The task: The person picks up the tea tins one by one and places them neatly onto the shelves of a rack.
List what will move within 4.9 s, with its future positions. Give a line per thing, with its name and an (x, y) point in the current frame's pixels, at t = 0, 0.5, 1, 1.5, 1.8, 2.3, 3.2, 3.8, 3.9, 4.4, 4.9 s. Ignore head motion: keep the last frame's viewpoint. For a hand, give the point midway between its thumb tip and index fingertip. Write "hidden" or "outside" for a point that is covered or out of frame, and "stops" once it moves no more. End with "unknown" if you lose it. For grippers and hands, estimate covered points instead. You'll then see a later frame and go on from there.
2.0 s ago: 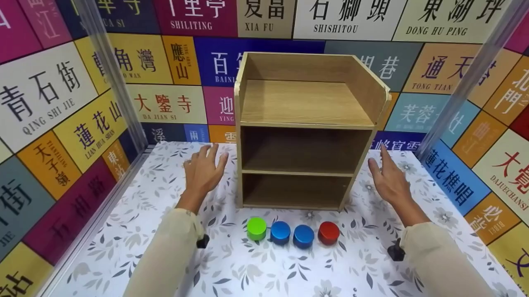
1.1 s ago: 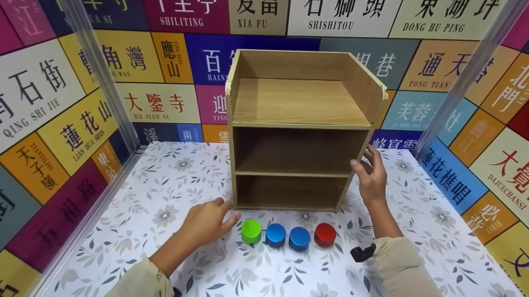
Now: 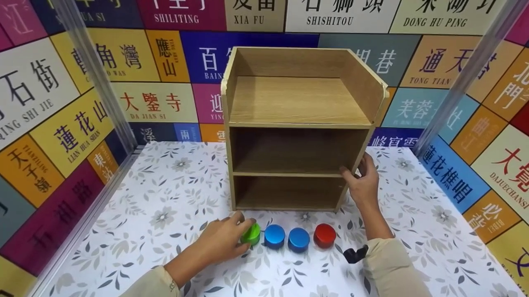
green round tea tin: (250, 233) (251, 234) (251, 233) (252, 234) (252, 234) (252, 235) (252, 225) (255, 213) (255, 210) (254, 193) (255, 176)
left hand: (258, 229) (259, 229) (260, 230) (261, 231) (262, 230) (262, 228) (263, 221) (266, 207) (265, 204) (262, 188) (264, 172)

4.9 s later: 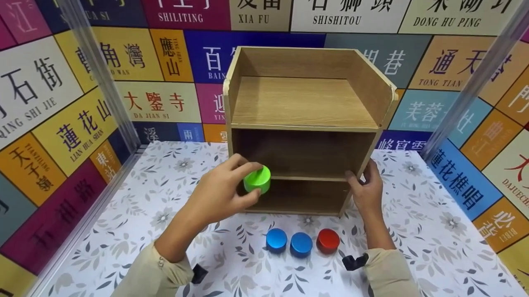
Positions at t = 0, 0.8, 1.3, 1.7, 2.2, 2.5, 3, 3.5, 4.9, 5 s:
green round tea tin: (257, 180) (255, 154) (254, 140) (254, 128) (254, 118) (254, 115) (254, 110) stops
left hand: (266, 176) (262, 150) (262, 135) (263, 124) (263, 114) (264, 110) (263, 105) stops

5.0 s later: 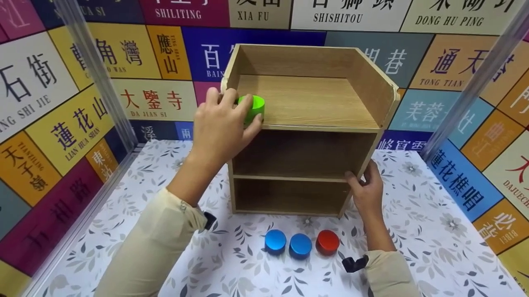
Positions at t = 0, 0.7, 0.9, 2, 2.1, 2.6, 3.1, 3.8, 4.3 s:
left hand: (260, 103) (260, 100) (259, 100) (270, 148) (273, 155) (283, 179) (284, 207) (286, 240) (286, 244)

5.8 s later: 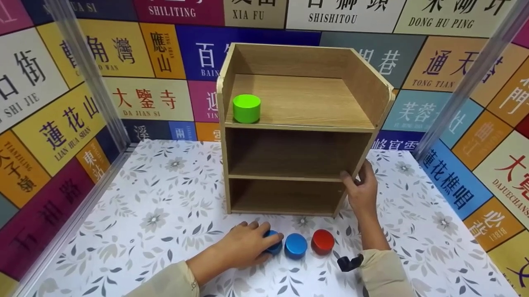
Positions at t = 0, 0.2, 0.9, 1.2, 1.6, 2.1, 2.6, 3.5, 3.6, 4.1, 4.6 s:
blue round tea tin: (272, 243) (272, 242) (274, 236) (274, 232) (273, 231) (274, 228) (275, 225) (278, 216) (278, 214) (279, 208) (281, 200)
left hand: (282, 243) (283, 243) (285, 237) (285, 234) (285, 233) (286, 230) (286, 226) (291, 216) (291, 215) (292, 208) (291, 199)

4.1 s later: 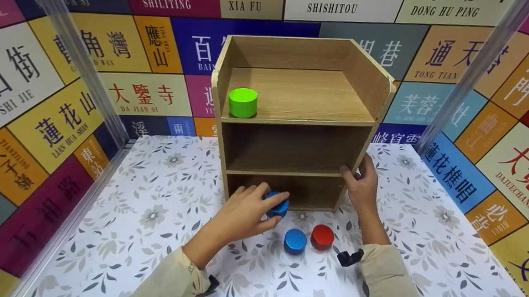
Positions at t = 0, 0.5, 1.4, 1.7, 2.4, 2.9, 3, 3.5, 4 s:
blue round tea tin: (277, 204) (279, 197) (278, 183) (279, 179) (279, 167) (283, 153) (283, 150) (281, 140) (278, 131)
left hand: (291, 204) (290, 195) (290, 181) (289, 176) (289, 163) (292, 149) (293, 146) (291, 136) (289, 127)

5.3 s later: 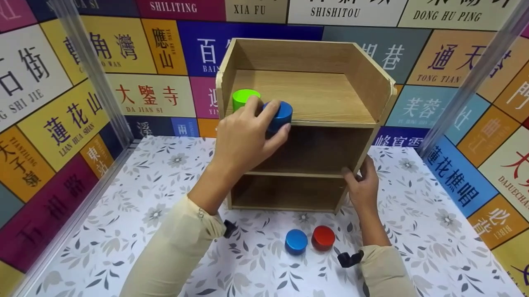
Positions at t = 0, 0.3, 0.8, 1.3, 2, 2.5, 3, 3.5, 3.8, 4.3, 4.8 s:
blue round tea tin: (279, 116) (280, 114) (281, 111) (282, 108) stops
left hand: (289, 110) (290, 109) (291, 107) (292, 103) (295, 103) (295, 101) (292, 109) (301, 144) (308, 168) (313, 207) (310, 227)

